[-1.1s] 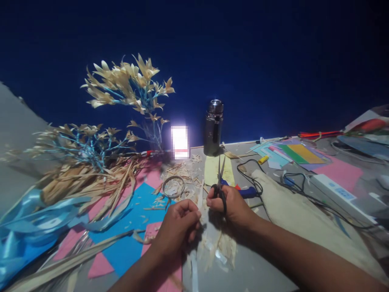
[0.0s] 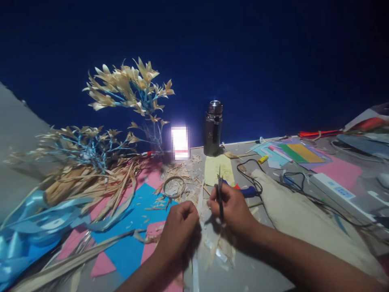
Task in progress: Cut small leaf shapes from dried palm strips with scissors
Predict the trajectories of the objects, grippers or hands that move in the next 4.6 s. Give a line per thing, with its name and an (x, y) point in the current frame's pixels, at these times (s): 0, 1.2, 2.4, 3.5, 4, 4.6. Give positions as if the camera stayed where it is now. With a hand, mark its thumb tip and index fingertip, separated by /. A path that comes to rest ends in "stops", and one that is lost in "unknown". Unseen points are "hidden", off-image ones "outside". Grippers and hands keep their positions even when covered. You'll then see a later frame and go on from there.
black-handled scissors: (220, 195) (227, 180) (196, 208) (215, 188) (216, 190) (212, 196)
small pale palm strip piece: hidden hidden hidden hidden (204, 212) (206, 223)
left hand: (201, 218)/(195, 224) (191, 153)/(188, 160) unknown
right hand: (209, 204)/(212, 200) (215, 184)/(219, 186) (209, 215)/(207, 213) (206, 206)/(207, 194) (204, 213)/(206, 201) (206, 228)/(206, 213)

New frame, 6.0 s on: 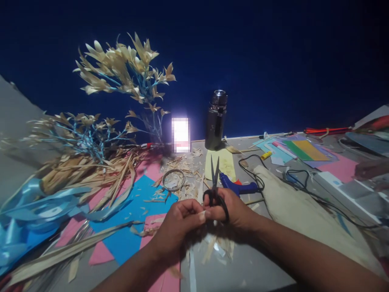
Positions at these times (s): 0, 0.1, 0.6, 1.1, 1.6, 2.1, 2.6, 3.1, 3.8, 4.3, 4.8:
black-handled scissors: (215, 190) (217, 189) (217, 187) (220, 185) (221, 182) (216, 189) (217, 189) (221, 177) (222, 181) (221, 177) (228, 180)
small pale palm strip piece: (205, 215) (207, 219) (209, 222) (205, 210) (204, 206) (205, 213) (204, 217) (202, 203) (205, 211) (200, 198) (203, 197)
left hand: (208, 216)/(200, 221) (208, 219)/(201, 224) (209, 224)/(202, 226) (202, 213)/(196, 219) (200, 208)/(195, 214) (206, 215)/(196, 219) (208, 218)/(197, 223) (197, 206)/(192, 215) (198, 214)/(196, 220) (196, 203)/(191, 205) (202, 208)/(199, 199)
right hand: (206, 218)/(206, 204) (208, 218)/(208, 207) (209, 220)/(208, 209) (209, 213)/(208, 202) (209, 204)/(211, 197) (204, 219)/(206, 204) (207, 219)/(206, 205) (212, 200)/(209, 192) (214, 212)/(210, 202) (211, 198)/(208, 189) (207, 200)/(212, 191)

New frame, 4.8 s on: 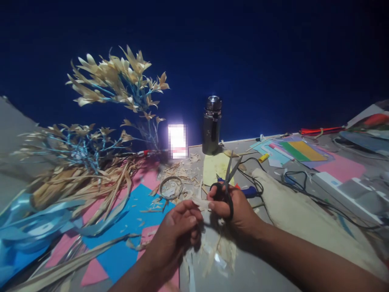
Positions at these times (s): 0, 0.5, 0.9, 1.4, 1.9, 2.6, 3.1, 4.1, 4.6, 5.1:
black-handled scissors: (226, 186) (213, 193) (215, 193) (216, 192) (216, 193) (198, 215) (198, 220) stops
small pale palm strip piece: (201, 205) (192, 213) (200, 219) (198, 214) (194, 211) (180, 203) stops
left hand: (200, 217)/(197, 208) (201, 221)/(197, 221) (203, 223)/(196, 225) (195, 211)/(191, 215) (200, 217)/(199, 213) (186, 207)/(182, 212) (186, 209)/(183, 212) (186, 210)/(182, 215) stops
right hand: (205, 208)/(210, 198) (198, 219)/(205, 206) (201, 223)/(205, 208) (200, 219)/(206, 205) (198, 222)/(205, 207) (193, 238)/(200, 241) (194, 247)/(206, 251) (199, 248)/(205, 254) (198, 250)/(207, 256) (196, 250)/(206, 257)

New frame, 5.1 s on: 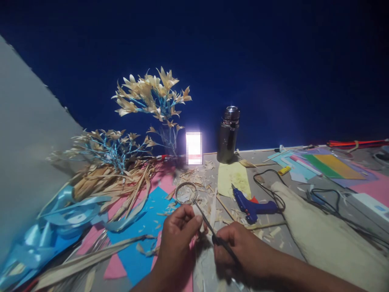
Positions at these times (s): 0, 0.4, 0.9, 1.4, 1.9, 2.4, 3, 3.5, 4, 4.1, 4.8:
black-handled scissors: (213, 232) (213, 232) (214, 234) (215, 234) (219, 224) (222, 234) (222, 241) (222, 239) (222, 235) (222, 235) (231, 202)
small pale palm strip piece: (198, 211) (197, 210) (195, 211) (196, 212) (201, 213) (197, 220) (197, 223) (195, 219) (194, 214) (194, 214) (197, 216)
left hand: (203, 216)/(198, 223) (202, 215)/(198, 223) (202, 217)/(197, 224) (204, 217)/(200, 221) (204, 217)/(199, 221) (198, 221)/(195, 224) (198, 225)/(197, 222) (194, 215)/(191, 217) (195, 210)/(186, 218) (194, 210)/(186, 218) (203, 216)/(198, 216)
right hand: (212, 262)/(222, 271) (213, 262)/(223, 273) (212, 263)/(227, 272) (209, 262)/(232, 271) (217, 240)/(226, 261) (228, 254)/(239, 273) (229, 263)/(243, 278) (226, 267)/(241, 275) (224, 261)/(244, 269) (223, 262)/(244, 269) (220, 225)/(223, 221)

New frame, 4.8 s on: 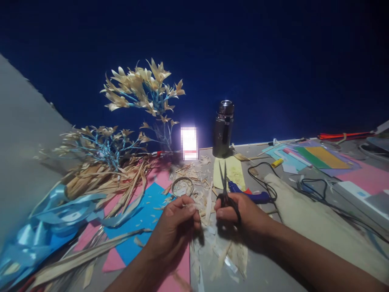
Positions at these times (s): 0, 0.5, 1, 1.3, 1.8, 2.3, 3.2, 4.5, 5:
black-handled scissors: (225, 193) (229, 197) (223, 200) (226, 196) (222, 200) (224, 195) (210, 222) (209, 224) (210, 219)
small pale palm strip piece: (191, 208) (204, 213) (212, 222) (215, 223) (217, 234) (214, 220) (194, 201) (193, 204) (188, 199)
left hand: (198, 207)/(193, 207) (212, 220)/(206, 219) (222, 233)/(211, 236) (219, 228)/(212, 234) (219, 237)/(213, 246) (217, 229)/(209, 233) (200, 205)/(193, 209) (200, 210)/(193, 213) (195, 208)/(191, 208)
right hand: (214, 215)/(218, 211) (210, 225)/(215, 211) (210, 229)/(215, 215) (216, 222)/(217, 214) (219, 233)/(217, 221) (216, 225)/(217, 212) (209, 248)/(220, 255) (206, 250)/(222, 259) (205, 242)/(225, 255)

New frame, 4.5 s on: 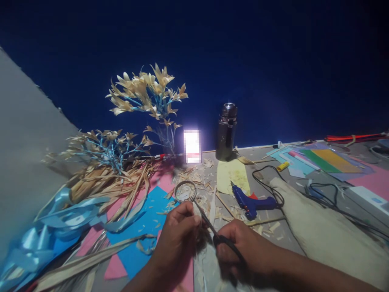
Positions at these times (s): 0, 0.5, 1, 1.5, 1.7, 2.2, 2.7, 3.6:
black-handled scissors: (214, 232) (214, 227) (231, 204) (216, 230) (216, 232) (216, 233) (216, 234) (232, 206)
small pale palm strip piece: (197, 211) (192, 205) (214, 233) (194, 212) (194, 212) (193, 210) (194, 213) (213, 226)
left hand: (204, 217)/(197, 220) (199, 214)/(195, 214) (215, 234)/(208, 237) (195, 211)/(193, 212) (195, 212)/(192, 213) (194, 208)/(190, 212) (195, 211)/(191, 214) (214, 227)/(209, 226)
right hand: (211, 260)/(228, 271) (210, 252)/(232, 266) (215, 233)/(220, 221) (213, 258)/(223, 259) (215, 262)/(228, 264) (215, 260)/(230, 267) (215, 264)/(228, 271) (215, 238)/(220, 222)

